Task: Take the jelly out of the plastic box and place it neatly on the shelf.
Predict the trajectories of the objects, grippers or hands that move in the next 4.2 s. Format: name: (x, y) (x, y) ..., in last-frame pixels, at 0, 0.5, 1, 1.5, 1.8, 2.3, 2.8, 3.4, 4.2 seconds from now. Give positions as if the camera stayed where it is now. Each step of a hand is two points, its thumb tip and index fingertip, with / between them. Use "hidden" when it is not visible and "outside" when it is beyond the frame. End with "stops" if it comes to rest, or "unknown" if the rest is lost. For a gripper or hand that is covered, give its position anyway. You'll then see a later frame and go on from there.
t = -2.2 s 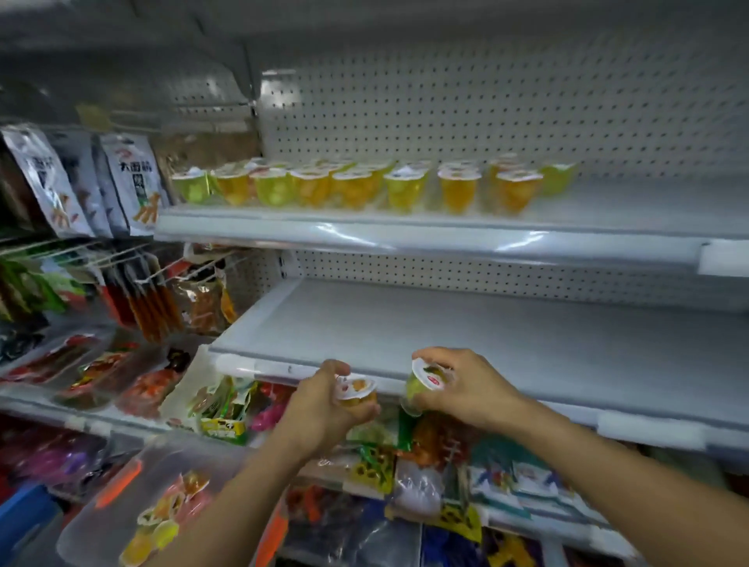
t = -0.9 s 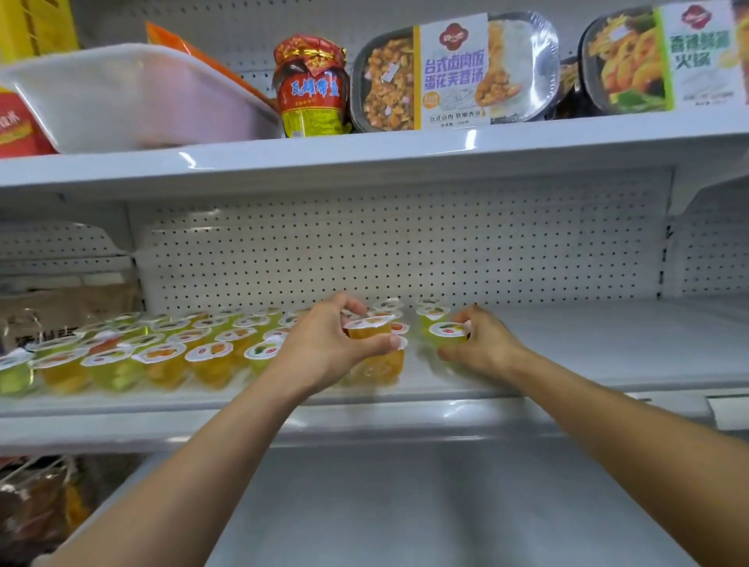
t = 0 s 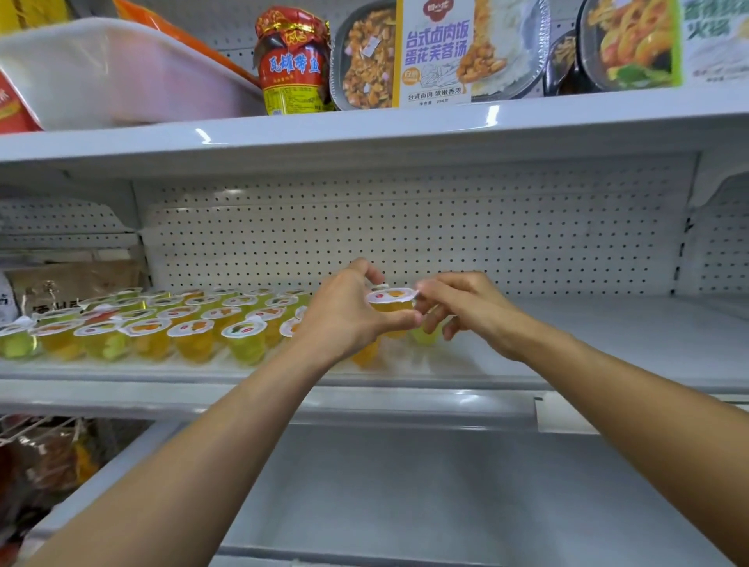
orange jelly cup: (393, 309) (420, 323) (425, 341) stops
left hand: (427, 318)/(385, 284) (409, 331)/(394, 286) (371, 345)/(364, 308) (374, 343)/(365, 314) (381, 331)/(369, 307) (218, 430)/(200, 384) outside outside outside
right hand: (415, 288)/(414, 301) (414, 322)/(419, 320) (420, 343)/(431, 340) (421, 355)/(432, 339) (427, 325)/(437, 294) (292, 371)/(284, 336) outside outside outside

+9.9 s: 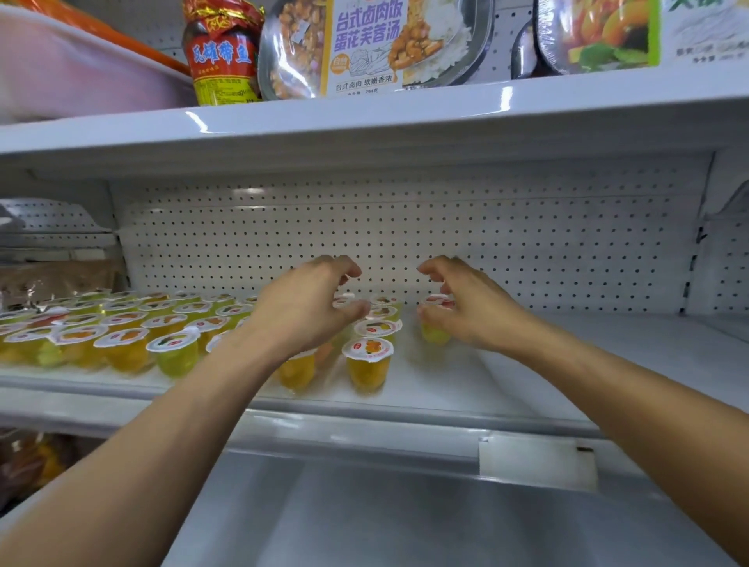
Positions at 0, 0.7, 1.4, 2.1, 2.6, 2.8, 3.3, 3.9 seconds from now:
left hand: (371, 302)/(360, 271) outside outside outside outside outside outside outside
right hand: (416, 307)/(419, 265) outside outside outside outside outside outside outside

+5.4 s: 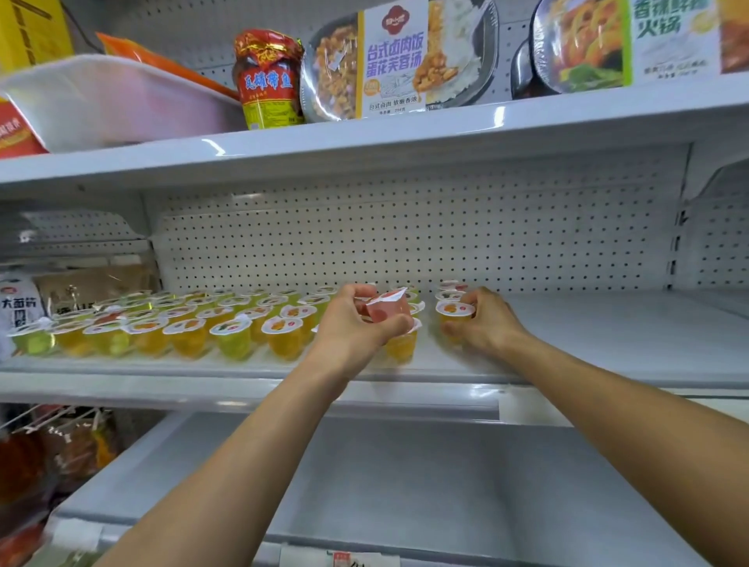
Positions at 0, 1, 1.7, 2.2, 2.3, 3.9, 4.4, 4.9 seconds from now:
pink jelly cup: (389, 307) (459, 313) (462, 338) stops
left hand: (416, 321)/(381, 291) (432, 323)/(408, 300) (408, 343)/(392, 326) (394, 398)/(377, 356) (378, 427)/(363, 379) outside outside outside
right hand: (440, 325)/(454, 305) (444, 316)/(451, 304) (448, 346)/(459, 317) (464, 349)/(473, 307) (457, 374)/(450, 324) outside outside outside

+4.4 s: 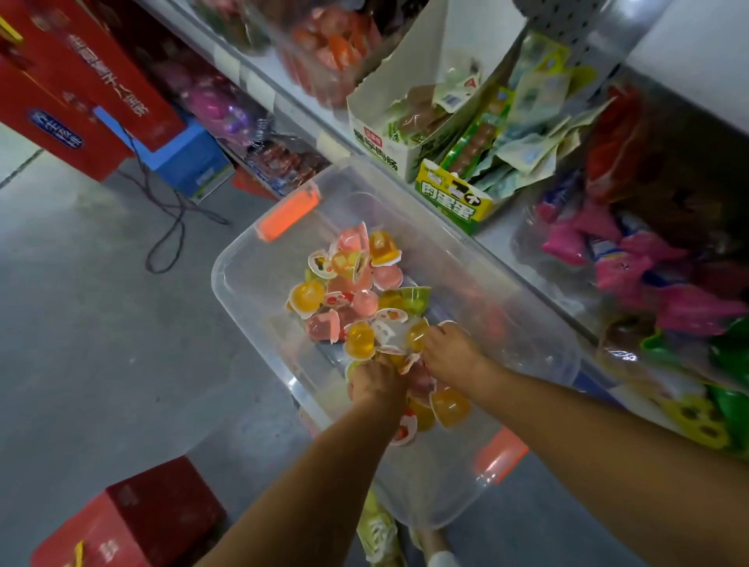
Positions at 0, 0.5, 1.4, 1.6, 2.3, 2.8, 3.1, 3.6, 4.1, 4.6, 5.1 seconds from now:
left hand: (385, 391)/(383, 366) (419, 379)/(391, 341) unknown
right hand: (442, 359)/(430, 348) (442, 380)/(465, 364) unknown

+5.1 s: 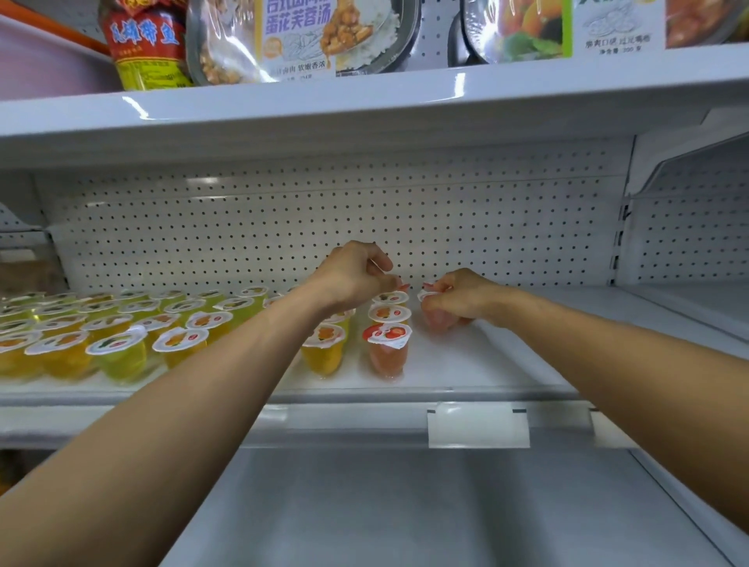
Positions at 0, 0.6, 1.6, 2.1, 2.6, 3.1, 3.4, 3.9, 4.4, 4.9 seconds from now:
orange jelly cup: hidden hidden hidden outside outside outside outside outside outside (457, 436)
yellow-orange jelly cup: hidden hidden hidden hidden hidden hidden outside outside outside (342, 430)
left hand: (402, 279)/(391, 268) (342, 313)/(336, 291) outside outside outside outside outside outside outside (373, 472)/(349, 406)
right hand: (422, 302)/(430, 311) (407, 316)/(406, 293) outside outside outside outside outside outside outside (431, 436)/(446, 375)

